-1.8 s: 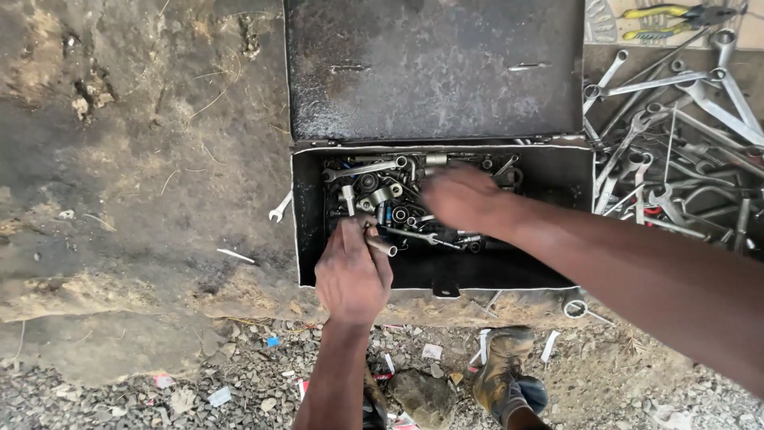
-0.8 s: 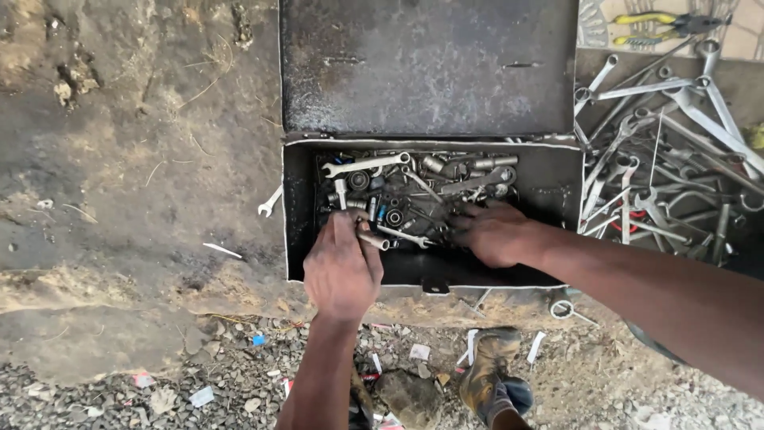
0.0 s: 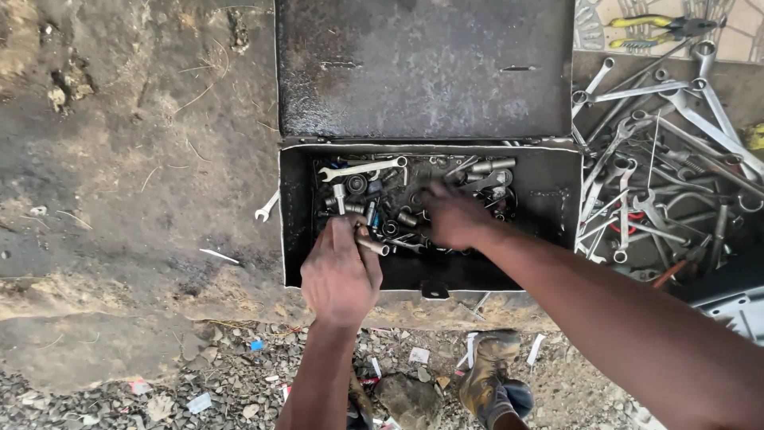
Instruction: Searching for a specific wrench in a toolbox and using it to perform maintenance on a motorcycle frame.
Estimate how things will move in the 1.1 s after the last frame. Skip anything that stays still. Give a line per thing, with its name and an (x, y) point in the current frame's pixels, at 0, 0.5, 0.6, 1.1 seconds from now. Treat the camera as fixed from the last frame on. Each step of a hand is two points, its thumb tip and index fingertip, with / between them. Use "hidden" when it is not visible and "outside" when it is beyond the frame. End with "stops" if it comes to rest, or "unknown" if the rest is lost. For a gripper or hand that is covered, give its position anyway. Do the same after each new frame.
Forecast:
right hand: (420, 228)/(424, 201) (419, 233)/(422, 207) (417, 211)/(425, 177) (376, 214)/(359, 172)

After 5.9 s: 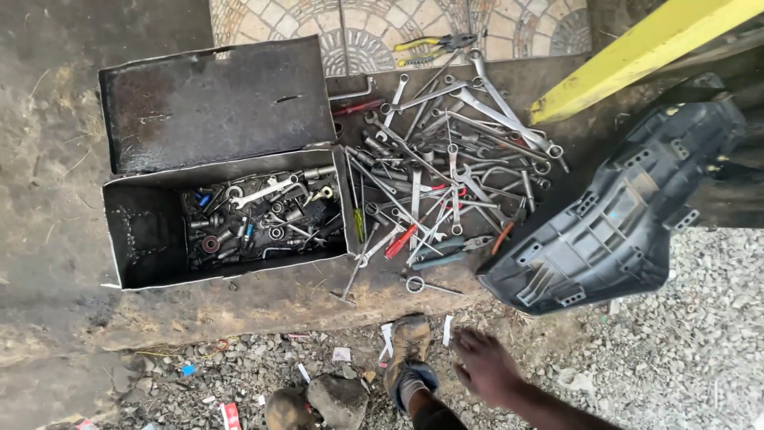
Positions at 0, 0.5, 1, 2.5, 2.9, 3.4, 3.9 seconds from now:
right hand: (453, 363)/(452, 344) (493, 384)/(494, 373) (535, 391)/(528, 383) outside/(668, 426) outside outside outside

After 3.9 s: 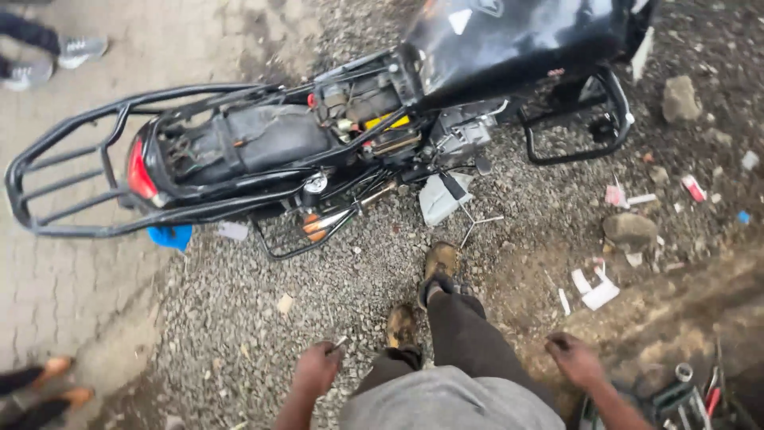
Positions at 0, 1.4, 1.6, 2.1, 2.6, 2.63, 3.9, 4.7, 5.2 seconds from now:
metal socket wrench: (337, 345) (288, 254) (277, 257) (273, 249) (295, 272) (296, 275) (295, 224) (356, 155) (362, 150)
left hand: (341, 357)/(341, 367) (296, 257)/(303, 261) (284, 261)/(291, 266) (282, 252)/(287, 256) (300, 274)/(304, 281) (300, 278)/(304, 284) (308, 230)/(307, 230) (348, 157)/(345, 159) (354, 144)/(357, 145)
right hand: (549, 348)/(550, 348) (384, 120)/(397, 99) (386, 125)/(403, 117) (388, 128)/(400, 111) (387, 117)/(400, 104) (387, 116)/(399, 103) (422, 184)/(431, 190) (356, 169)/(360, 167) (368, 163)/(371, 160)

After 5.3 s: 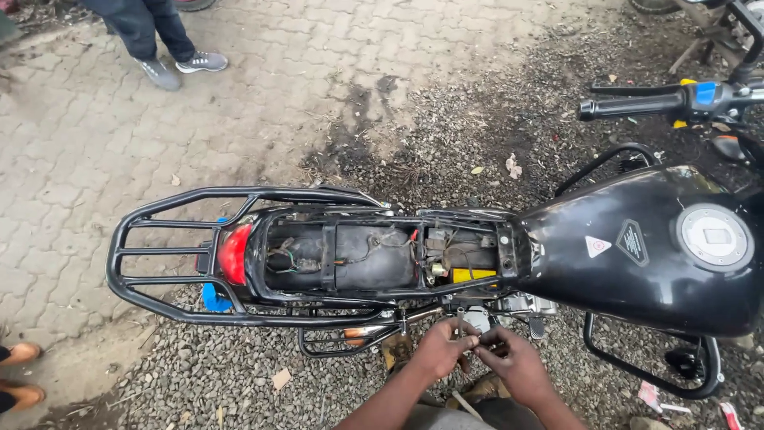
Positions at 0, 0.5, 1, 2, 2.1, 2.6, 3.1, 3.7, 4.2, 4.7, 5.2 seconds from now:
metal socket wrench: (474, 340) (469, 352) (470, 356) (475, 372) (476, 369) (477, 372) (473, 375) stops
left hand: (474, 342)/(477, 342) (469, 358)/(470, 358) (466, 359)/(468, 356) (466, 373)/(467, 371) (466, 374)/(466, 372) (470, 376)/(468, 373) (464, 386)/(466, 379) (457, 385)/(459, 386) (462, 389)/(464, 387) stops
right hand: (477, 353)/(478, 352) (476, 364)/(475, 364) (476, 364)/(474, 371) (480, 382)/(480, 372) (481, 382)/(480, 372) (483, 384)/(481, 374) (481, 383)/(478, 379) (475, 392)/(473, 384) stops

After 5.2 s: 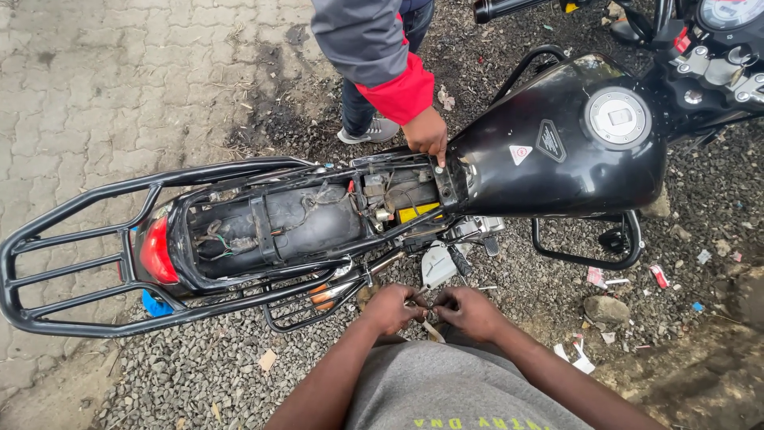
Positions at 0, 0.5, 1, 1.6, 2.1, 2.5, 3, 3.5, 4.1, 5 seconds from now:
metal socket wrench: (430, 305) (429, 304) (428, 304) (429, 304) (431, 302) (428, 300) (432, 300) (409, 302) (438, 308) (434, 301)
left hand: (420, 317)/(421, 315) (421, 313)/(421, 316) (422, 314)/(421, 317) (422, 318)/(420, 317) (421, 312)/(420, 317) (424, 314)/(421, 317) (425, 312)/(423, 317) (421, 310)/(418, 311) (432, 310)/(433, 303) (427, 307)/(426, 303)
right hand: (436, 314)/(435, 311) (437, 317)/(434, 312) (435, 318)/(434, 317) (434, 314)/(434, 314) (435, 316)/(433, 308) (435, 316)/(432, 308) (444, 310)/(442, 308) outside (448, 312)/(445, 314) (440, 311)/(438, 312)

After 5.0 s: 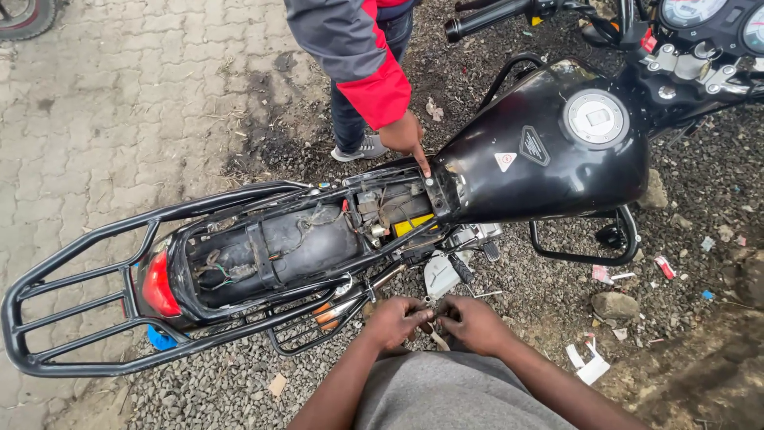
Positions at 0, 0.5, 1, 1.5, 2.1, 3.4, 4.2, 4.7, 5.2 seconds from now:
metal socket wrench: (434, 314) (432, 319) (435, 316) (433, 325) (432, 336) (428, 322) stops
left hand: (428, 320)/(427, 316) (426, 329)/(426, 325) (429, 332)/(426, 324) (425, 334)/(427, 334) (430, 343)/(428, 340) (427, 334)/(425, 332) (424, 341)/(423, 337) (422, 344)/(421, 339) (423, 337)/(421, 336)
right hand: (441, 323)/(439, 325) (440, 328)/(440, 326) (443, 326)/(443, 325) (440, 336)/(442, 336) (437, 344)/(440, 353) (435, 330)/(433, 327) (430, 334)/(433, 339) (428, 337)/(430, 336) (431, 335)/(428, 331)

